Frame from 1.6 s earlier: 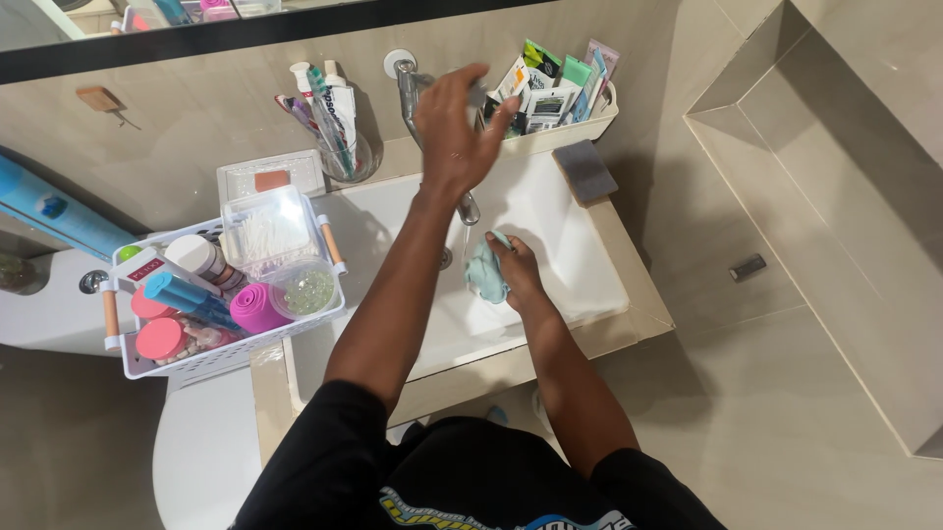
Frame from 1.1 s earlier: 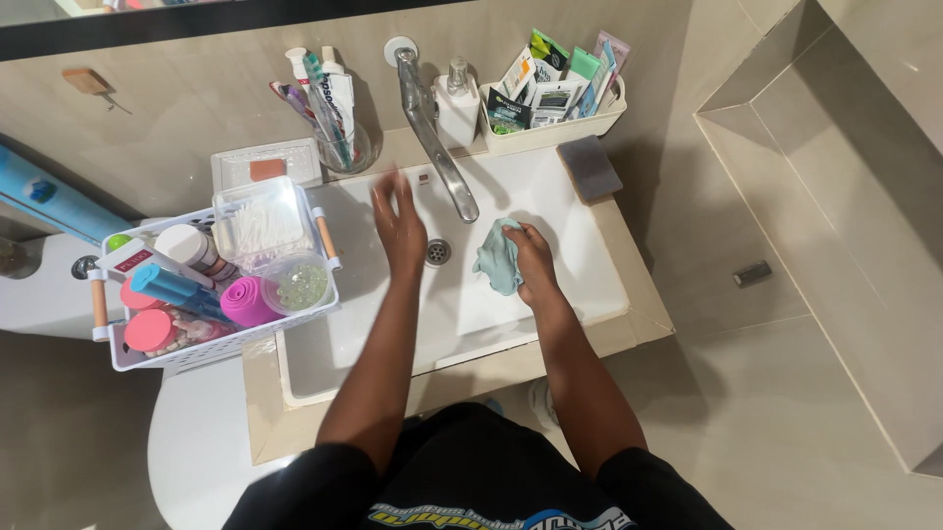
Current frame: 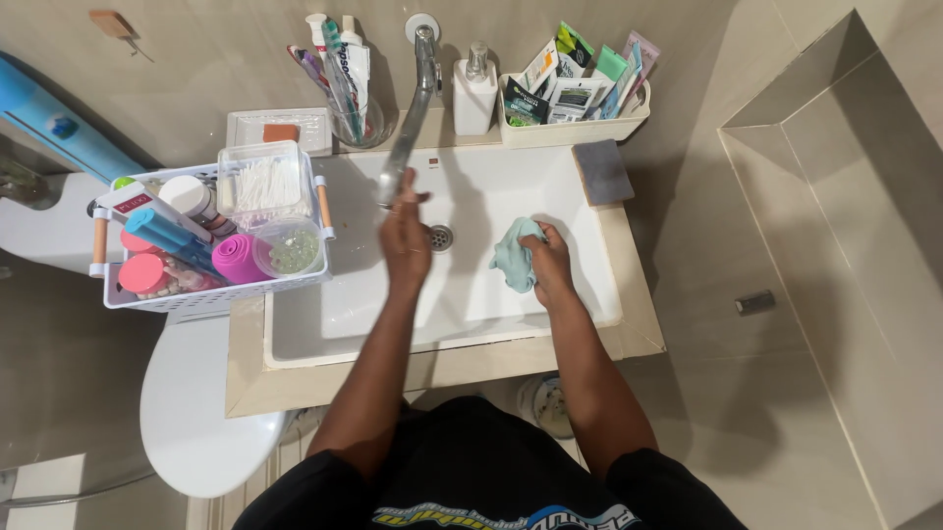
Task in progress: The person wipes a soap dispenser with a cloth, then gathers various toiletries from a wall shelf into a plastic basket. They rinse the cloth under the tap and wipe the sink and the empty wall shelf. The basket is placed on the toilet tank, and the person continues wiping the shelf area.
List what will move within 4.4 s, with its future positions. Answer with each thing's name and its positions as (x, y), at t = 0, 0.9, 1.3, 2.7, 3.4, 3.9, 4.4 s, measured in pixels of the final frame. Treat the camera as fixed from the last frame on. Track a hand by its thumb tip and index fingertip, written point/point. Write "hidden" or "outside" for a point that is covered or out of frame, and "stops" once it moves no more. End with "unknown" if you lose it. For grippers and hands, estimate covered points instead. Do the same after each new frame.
light blue cloth: (514, 255) (527, 249) (523, 234) (489, 243) (482, 243) (477, 243) (494, 221)
left hand: (404, 193)/(406, 170) (435, 102)/(447, 75) (478, 200)/(505, 221) (476, 207)/(474, 191) (482, 192)/(488, 209) (468, 191)/(477, 220) (465, 184)/(482, 223)
right hand: (524, 239)/(526, 223) (532, 234)/(537, 217) (537, 228)/(533, 200) (491, 230)/(482, 230) (482, 243)/(487, 260) (472, 260)/(479, 257) (495, 211)/(482, 230)

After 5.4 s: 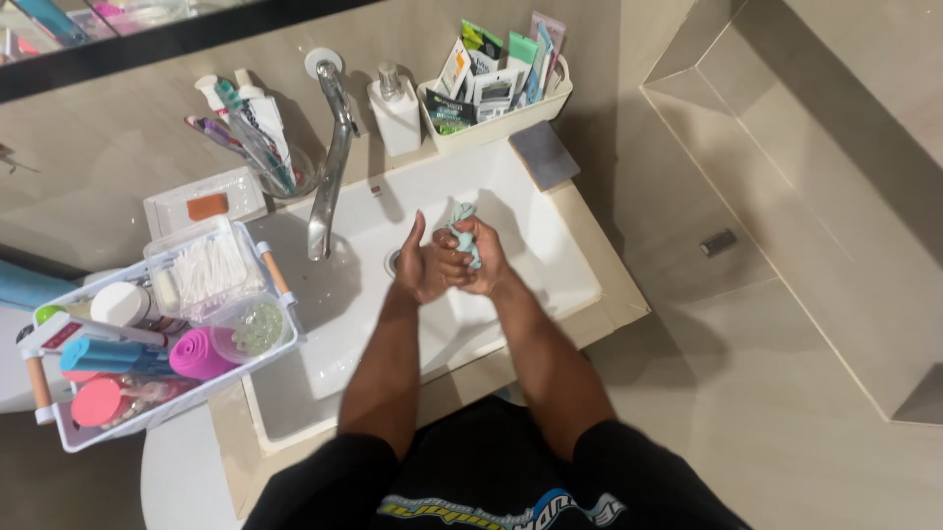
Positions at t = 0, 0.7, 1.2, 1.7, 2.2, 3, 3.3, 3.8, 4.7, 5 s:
light blue cloth: (464, 237) (451, 247) (443, 240) (442, 230) (456, 250) (445, 243) (442, 245) (443, 249) (445, 231) (511, 184)
left hand: (411, 218)/(453, 249) (436, 213)/(444, 227) (448, 205)/(427, 231) (419, 206)/(452, 225) (462, 205)/(464, 212) (434, 213)/(437, 218) (432, 219)/(436, 222) (438, 221)/(437, 228) (461, 218)/(430, 191) (383, 225)/(405, 229)
right hand: (459, 223)/(458, 245) (444, 265)/(456, 262) (446, 266)/(455, 270) (449, 212)/(447, 248) (442, 270)/(453, 265) (446, 255)/(452, 261) (443, 259)/(447, 261) (440, 240)/(442, 231) (445, 282)/(457, 262) (499, 217)/(524, 196)

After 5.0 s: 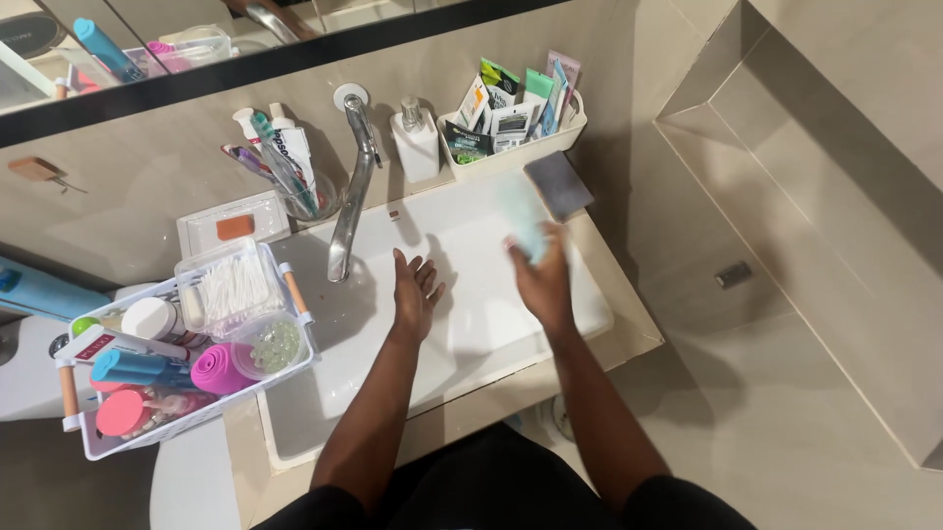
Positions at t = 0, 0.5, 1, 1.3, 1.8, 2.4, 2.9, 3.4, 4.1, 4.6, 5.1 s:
light blue cloth: (523, 218) (483, 247) (493, 247) (492, 243) (511, 270) (574, 269) (621, 258) (609, 247) (609, 228) (637, 251) (627, 257)
left hand: (397, 254)/(419, 258) (471, 242)/(483, 236) (484, 240)/(497, 233) (491, 242)/(502, 232) (501, 242)/(512, 239) (584, 238)/(574, 236) (604, 237)/(600, 231) (584, 214)/(597, 226) (637, 261)/(642, 238) (636, 234)/(622, 223) (646, 211)/(632, 218)
right hand: (511, 249)/(536, 229) (493, 271)/(497, 260) (492, 269)/(518, 229) (487, 270)/(514, 227) (525, 265)/(534, 260) (591, 262)/(606, 242) (651, 255)/(619, 238) (646, 252)/(642, 240) (690, 256)/(627, 229) (682, 252)/(648, 225) (651, 241)/(633, 237)

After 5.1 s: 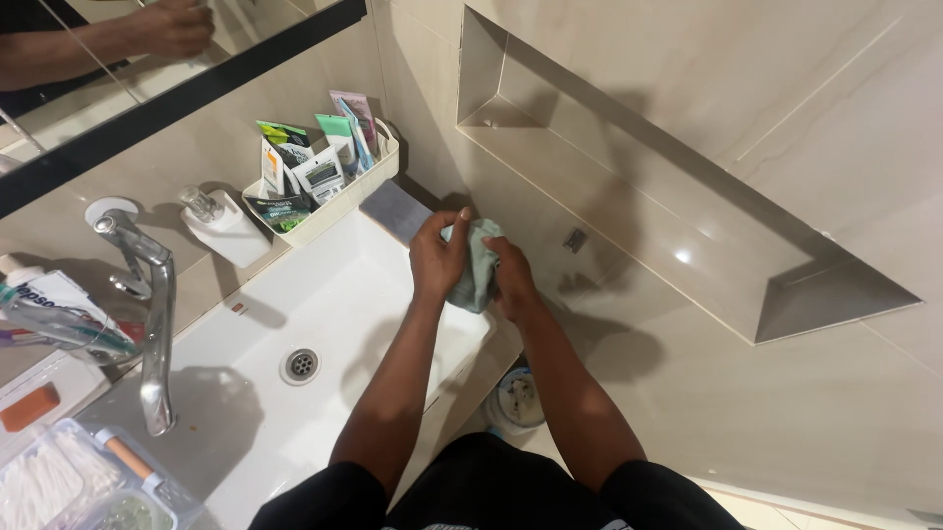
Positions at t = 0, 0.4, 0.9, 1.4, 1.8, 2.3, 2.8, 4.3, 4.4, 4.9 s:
light blue cloth: (474, 262) (534, 148) (527, 146) (520, 114) (572, 177) (509, 118) (544, 160) (459, 49) (459, 27) (476, 67)
left hand: (468, 215)/(463, 223) (498, 135)/(482, 123) (477, 195)/(471, 170) (481, 135)/(481, 102) (450, 141)/(447, 107) (450, 151)/(445, 121) (448, 155)/(444, 127) (417, 154)/(415, 131) (412, 155)/(407, 134) (404, 162)/(397, 139)
right hand: (488, 238)/(476, 236) (550, 129)/(578, 115) (498, 142)/(510, 114) (487, 117)/(503, 92) (549, 175)/(572, 153) (477, 113)/(501, 93) (516, 153)/(537, 133) (470, 16)/(480, 17) outside (434, 58)/(491, 61)

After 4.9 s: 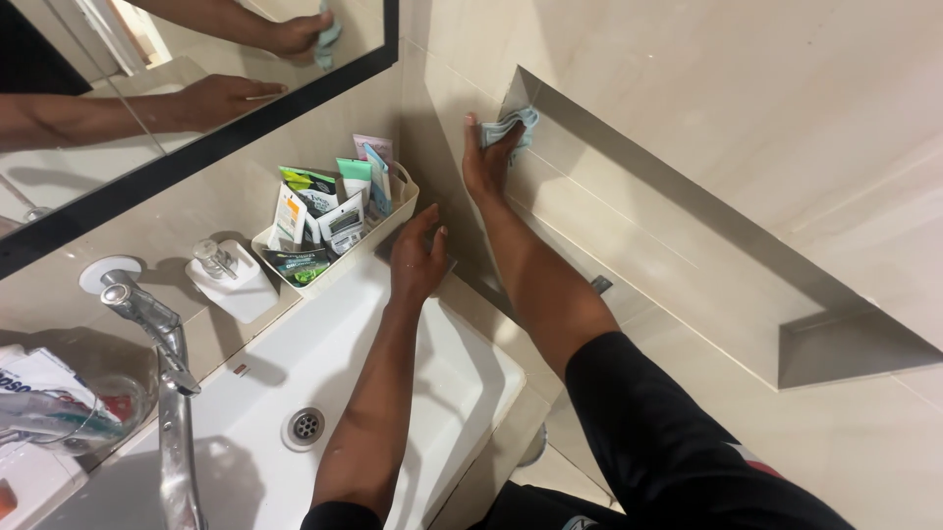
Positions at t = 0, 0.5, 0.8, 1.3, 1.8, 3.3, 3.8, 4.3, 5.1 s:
light blue cloth: (510, 130) (507, 115) (517, 161) (556, 191) (588, 215) (539, 176) (631, 255) (728, 305) (739, 317)
left hand: (441, 230)/(434, 206) (464, 207)/(456, 182) (479, 206)/(466, 184) (480, 197)/(475, 175) (534, 221)/(528, 197) (530, 194)/(532, 165) (574, 241)/(576, 210) (593, 252)/(596, 212) (745, 372)/(776, 340)
right hand: (469, 121)/(524, 123) (484, 128)/(521, 97) (499, 196)/(508, 166) (504, 195)/(527, 166) (546, 216)/(563, 189) (506, 199)/(515, 157) (580, 268)/(613, 226) (672, 287)/(714, 269) (754, 386)/(794, 354)

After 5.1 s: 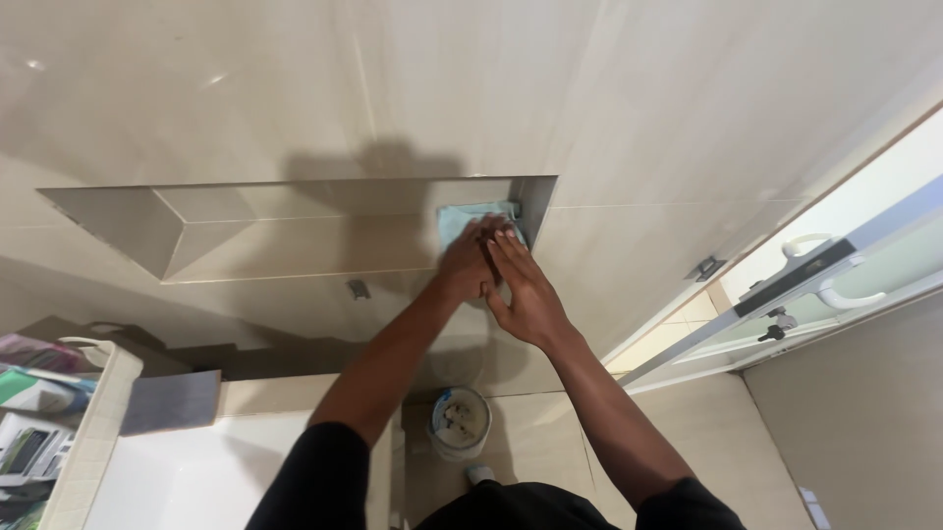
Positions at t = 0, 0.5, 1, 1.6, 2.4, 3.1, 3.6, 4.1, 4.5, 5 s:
light blue cloth: (474, 227) (474, 225) (484, 212) (486, 224) (290, 238) (495, 233) (296, 241) (199, 252) (251, 268) (226, 260)
left hand: (508, 265)/(511, 224) (492, 255)/(494, 221) (513, 235)/(513, 195) (509, 260)/(515, 212) (321, 240)/(314, 215) (528, 260)/(522, 224) (325, 252)/(317, 224) (226, 249)/(206, 229) (320, 269)/(292, 232) (189, 419)/(149, 405)
right hand: (487, 285)/(491, 241) (521, 289)/(516, 258) (514, 292)/(511, 262) (510, 282)/(510, 252) (489, 284)/(482, 262) (501, 289)/(496, 272) (440, 310)/(430, 291) (404, 318)/(393, 296) (258, 270)/(253, 244) (199, 292)/(202, 249)

